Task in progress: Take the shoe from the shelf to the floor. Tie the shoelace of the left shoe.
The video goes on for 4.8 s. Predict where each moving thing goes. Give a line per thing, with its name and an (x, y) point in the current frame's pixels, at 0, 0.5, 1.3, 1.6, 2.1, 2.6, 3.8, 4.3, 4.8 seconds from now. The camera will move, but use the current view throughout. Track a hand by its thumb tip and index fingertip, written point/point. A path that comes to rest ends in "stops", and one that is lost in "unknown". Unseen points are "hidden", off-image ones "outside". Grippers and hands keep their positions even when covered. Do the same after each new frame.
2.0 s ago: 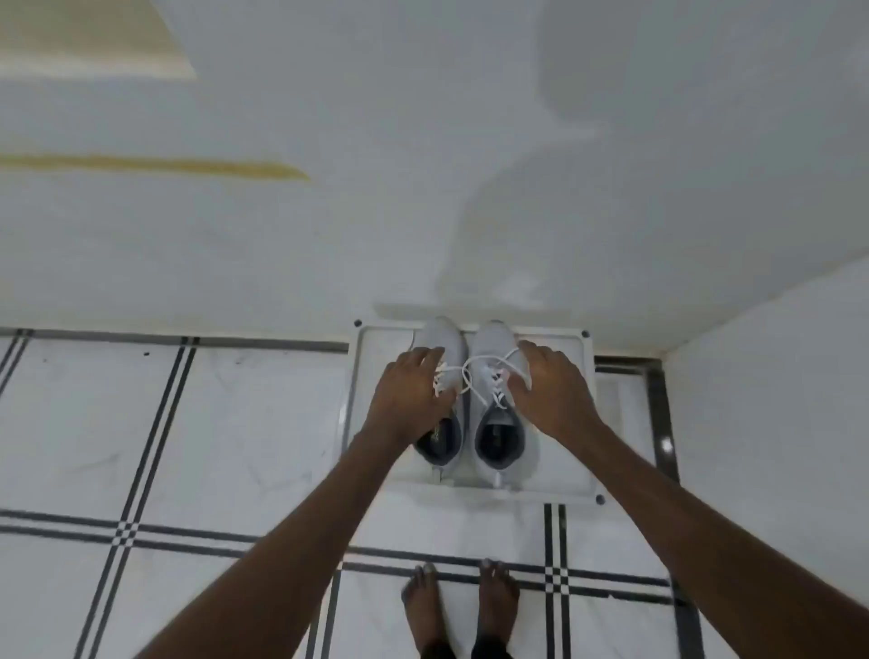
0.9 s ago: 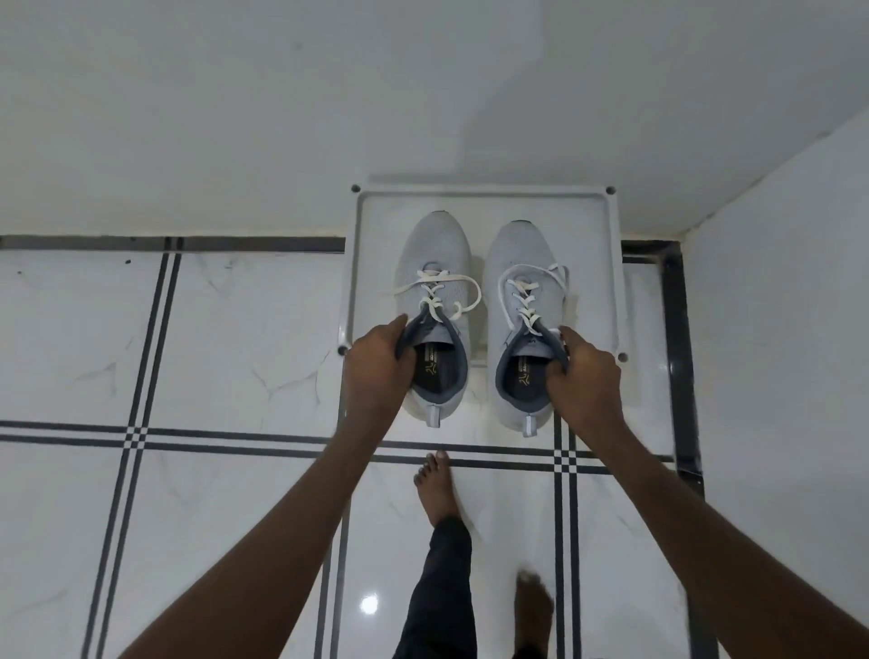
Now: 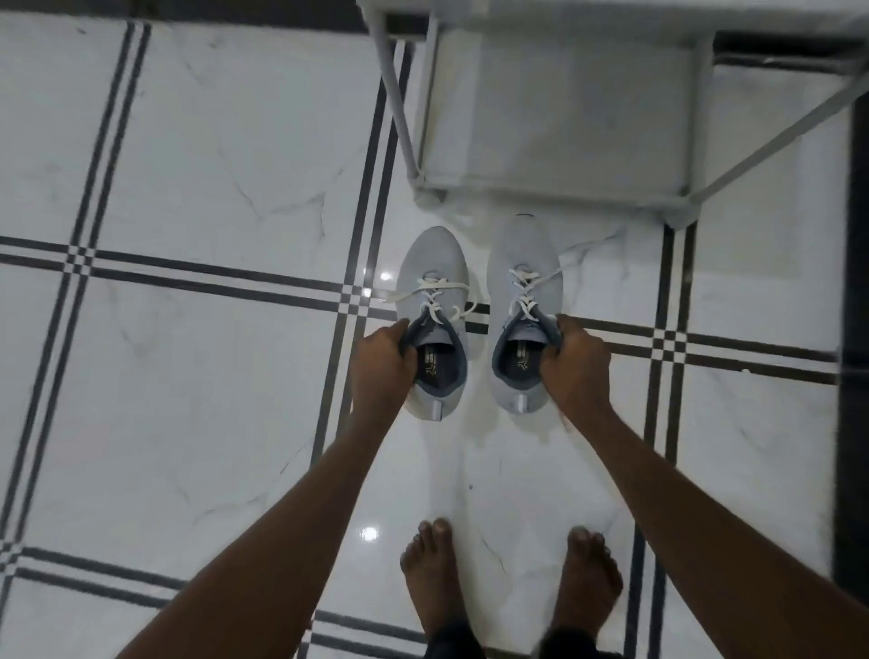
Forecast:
gray sneaker with white laces: (433, 321) (400, 319) (373, 323) (371, 322) (368, 330) (368, 331) (362, 337) (362, 338) (368, 332)
gray sneaker with white laces: (524, 312) (491, 308) (466, 318) stops
left hand: (404, 347)/(413, 339) (380, 342)/(379, 326) (328, 329)/(327, 329) (350, 334)/(349, 324) (338, 341)/(340, 341) (334, 307)/(338, 312) (345, 308)/(351, 305) (344, 308)/(344, 300) (311, 344)/(316, 353)
right hand: (558, 351)/(553, 341) (512, 336)/(536, 312) (410, 299)/(425, 308) (402, 318)/(401, 310) (424, 329)/(417, 339) (394, 310)/(389, 323) (366, 310)/(352, 315) (357, 307)/(356, 312) (434, 272)/(441, 285)

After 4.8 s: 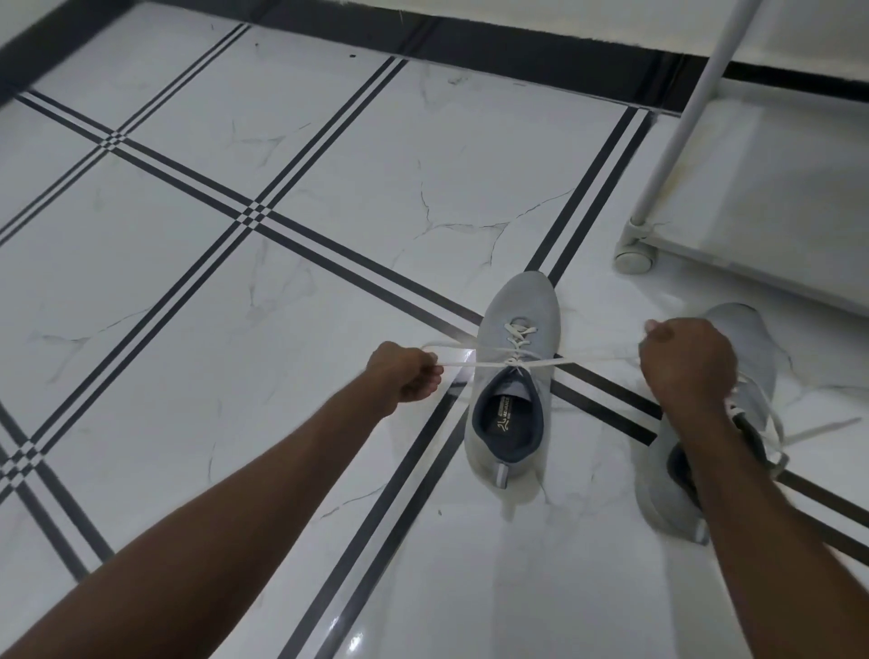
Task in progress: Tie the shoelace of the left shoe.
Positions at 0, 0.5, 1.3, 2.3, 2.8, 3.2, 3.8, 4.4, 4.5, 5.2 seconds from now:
left hand: (434, 358)/(432, 373) (503, 372)/(495, 366) (463, 386)/(459, 388) (502, 347)/(515, 328) (518, 346)/(528, 350) (509, 345)/(514, 352) (506, 344)/(500, 351) (446, 353)/(444, 358) (444, 349)/(444, 354) (461, 330)/(469, 334)
right hand: (647, 325)/(646, 349) (543, 370)/(538, 371) (567, 398)/(562, 398) (534, 351)/(519, 330) (514, 340)/(512, 328) (528, 352)/(534, 343) (533, 352)/(529, 353) (552, 375)/(561, 389) (552, 378)/(562, 395) (554, 367)/(556, 378)

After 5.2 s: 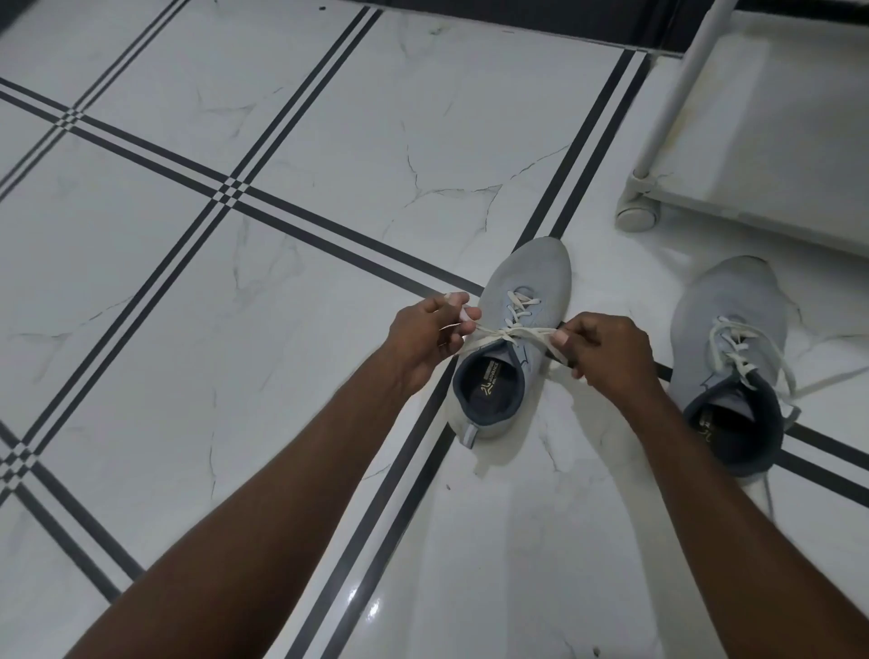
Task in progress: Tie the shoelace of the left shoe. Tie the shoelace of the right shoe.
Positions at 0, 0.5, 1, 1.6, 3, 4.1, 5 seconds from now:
gray sneaker with white laces: (512, 337) (513, 337) (512, 342) (520, 348) (589, 338) stops
gray sneaker with white laces: (729, 367) (729, 367) (729, 367) (729, 367) (804, 373) outside (845, 386)
left hand: (460, 301)/(468, 306) (500, 336)/(485, 333) (495, 333)/(471, 343) (518, 308)/(499, 313) (651, 329)/(652, 316) (792, 349)/(802, 350) (770, 326)/(796, 324)
right hand: (558, 334)/(561, 345) (529, 332)/(532, 333) (549, 343)/(547, 351) (593, 338)/(596, 313) (823, 409)/(826, 399) (827, 293)/(823, 297) (785, 353)/(770, 344)

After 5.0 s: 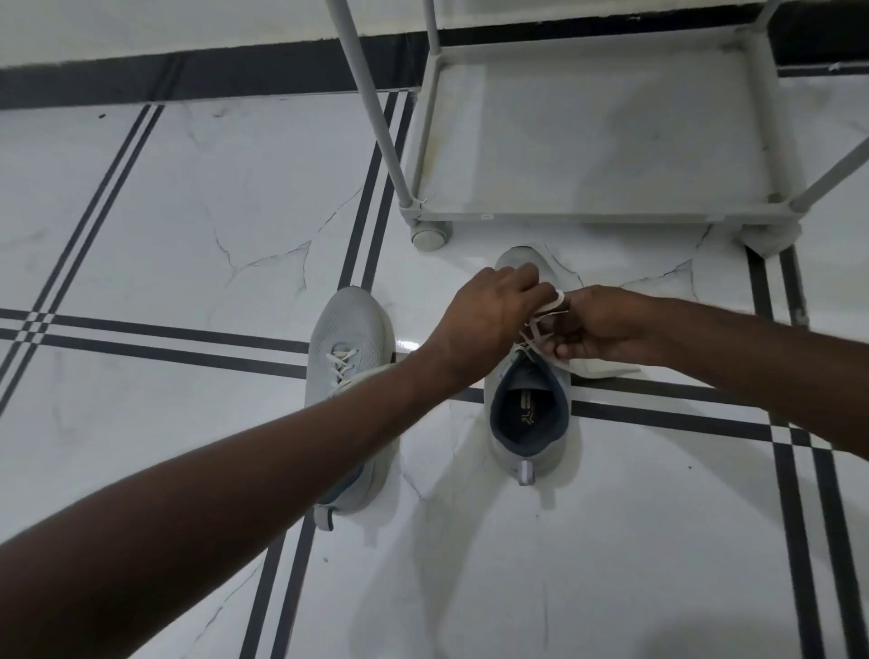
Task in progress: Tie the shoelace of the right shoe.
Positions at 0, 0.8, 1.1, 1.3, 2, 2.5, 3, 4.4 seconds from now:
gray sneaker with white laces: (527, 364) (534, 358) (533, 357) (535, 356) (533, 357) (533, 359) (538, 365) (546, 371)
left hand: (519, 312)/(540, 302) (485, 331)/(476, 318) (462, 348)/(444, 327) (508, 347)/(495, 314) (507, 352)/(504, 350) (468, 364)/(479, 367) (465, 382)/(465, 388) (527, 333)/(535, 325)
right hand: (546, 328)/(528, 326) (576, 299)/(600, 304) (579, 297)/(618, 325) (575, 275)/(587, 304) (560, 350)/(546, 335) (587, 363)/(581, 359) (604, 373)/(596, 373) (541, 329)/(525, 303)

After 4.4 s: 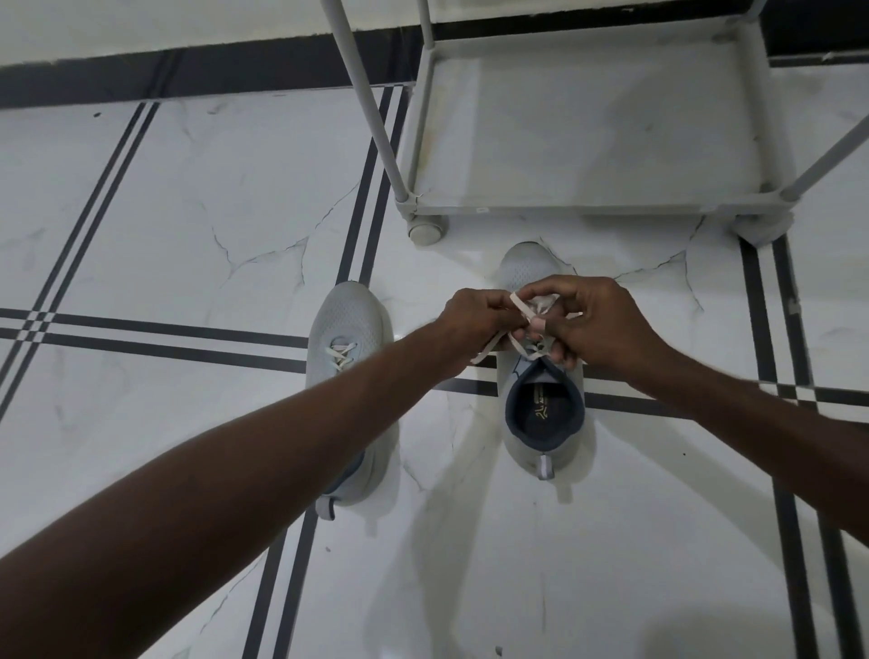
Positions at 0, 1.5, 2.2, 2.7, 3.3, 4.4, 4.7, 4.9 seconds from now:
left hand: (522, 324)/(529, 316) (518, 335)/(503, 339) (468, 343)/(455, 345) (492, 364)/(492, 355) (453, 364)/(460, 377) (488, 367)/(488, 367) (473, 375)/(485, 376) (484, 370)/(483, 366)
right hand: (535, 320)/(520, 294) (545, 338)/(552, 336) (583, 362)/(598, 369) (581, 344)/(583, 342) (599, 352)/(601, 360) (572, 372)/(579, 366) (593, 368)/(583, 374) (583, 360)/(581, 363)

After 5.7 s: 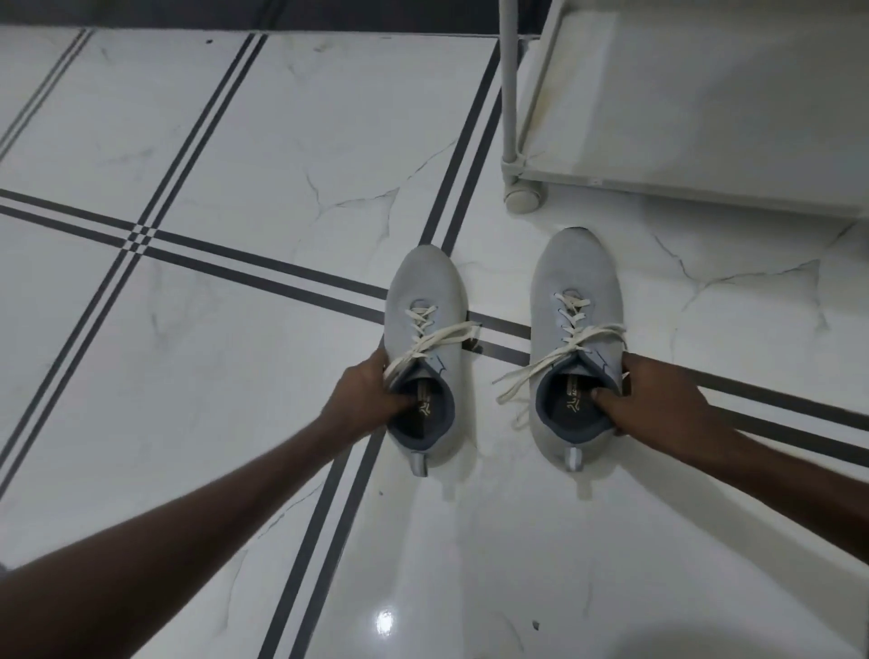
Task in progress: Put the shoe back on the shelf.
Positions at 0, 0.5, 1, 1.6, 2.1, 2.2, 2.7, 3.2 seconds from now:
gray sneaker with white laces: (425, 353) (467, 330) hidden hidden hidden hidden outside hidden
gray sneaker with white laces: (577, 342) (568, 324) hidden hidden hidden hidden outside outside
left hand: (409, 400)/(397, 367) (441, 388)/(441, 377) unknown
right hand: (592, 391)/(612, 389) (607, 372)/(621, 377) unknown

